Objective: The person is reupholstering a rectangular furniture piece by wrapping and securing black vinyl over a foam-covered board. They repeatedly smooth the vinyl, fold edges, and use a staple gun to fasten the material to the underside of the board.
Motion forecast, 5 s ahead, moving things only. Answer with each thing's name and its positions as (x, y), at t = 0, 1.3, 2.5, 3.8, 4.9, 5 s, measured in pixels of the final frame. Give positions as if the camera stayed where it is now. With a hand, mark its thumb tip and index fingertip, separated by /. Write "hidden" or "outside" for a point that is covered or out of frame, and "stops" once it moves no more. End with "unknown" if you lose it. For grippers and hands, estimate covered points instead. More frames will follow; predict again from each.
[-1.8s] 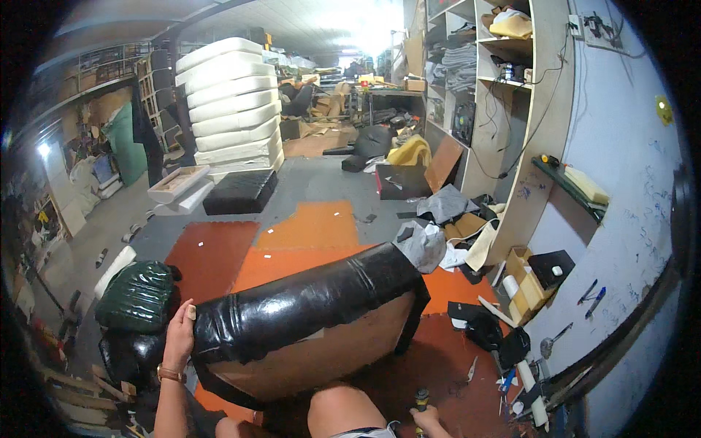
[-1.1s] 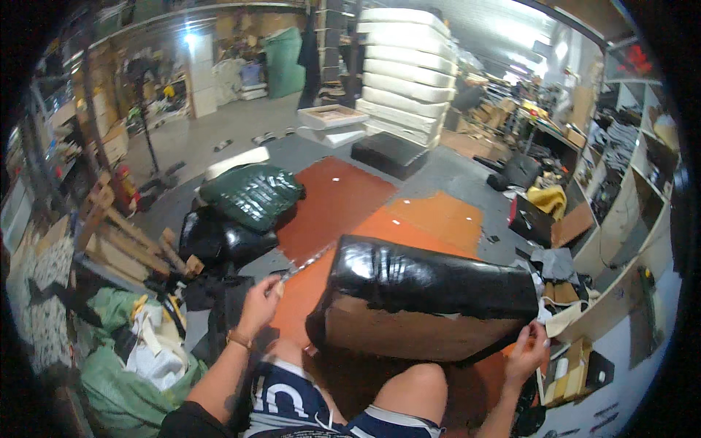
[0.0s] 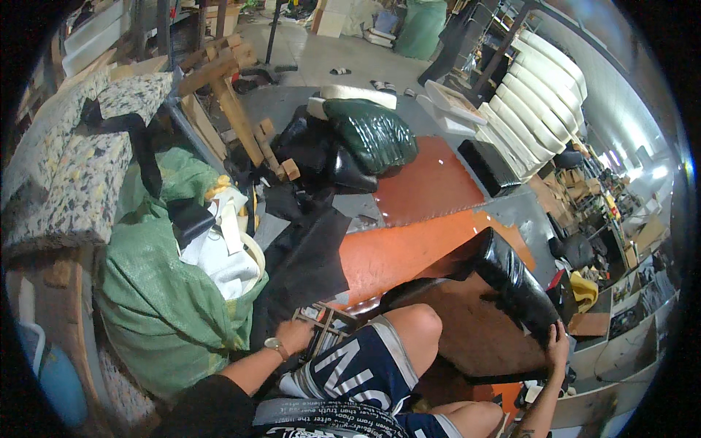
black vinyl-covered padded board: (487, 307) (504, 312) stops
yellow pneumatic staple gun: hidden hidden (490, 404) (557, 364) (537, 359) (520, 368)
left hand: (307, 334)/(305, 328) (297, 324)/(295, 321) (303, 269)/(304, 266) (571, 353)/(576, 301) (511, 362)/(519, 278) (522, 337)/(519, 304)
right hand: (554, 327)/(560, 320) (443, 389)/(440, 393) (507, 393)/(497, 389) (555, 367)/(540, 355) (523, 342)/(495, 337) (513, 344)/(475, 344)

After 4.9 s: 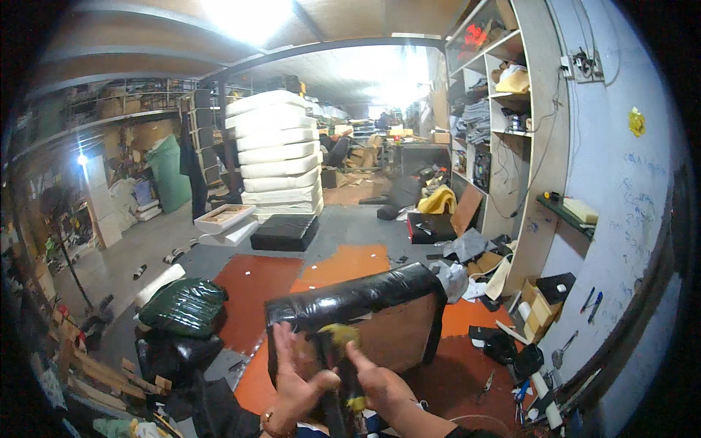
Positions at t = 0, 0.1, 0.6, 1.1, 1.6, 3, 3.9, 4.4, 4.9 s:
black vinyl-covered padded board: (356, 320) (356, 320) (356, 320) (356, 320) (356, 322) (356, 312) (343, 311) stops
yellow pneumatic staple gun: (340, 356) (335, 374) (409, 376) (443, 410) (447, 399) (447, 399) (444, 417) (404, 339) (359, 301)
left hand: (332, 374)/(282, 324) (319, 355)/(305, 335) (406, 352)/(405, 343) (425, 380)/(440, 358) (275, 307)/(266, 301) (338, 292)/(331, 284) (351, 307)/(341, 279) (353, 310)/(346, 280) (350, 314)/(349, 281)
right hand: (353, 341)/(329, 362) (341, 354)/(328, 378) (411, 398)/(407, 384) (442, 426)/(449, 423) (374, 324)/(398, 314) (343, 314)/(339, 310) (442, 435)/(464, 425) (405, 368)/(410, 360) (365, 334)/(369, 329)

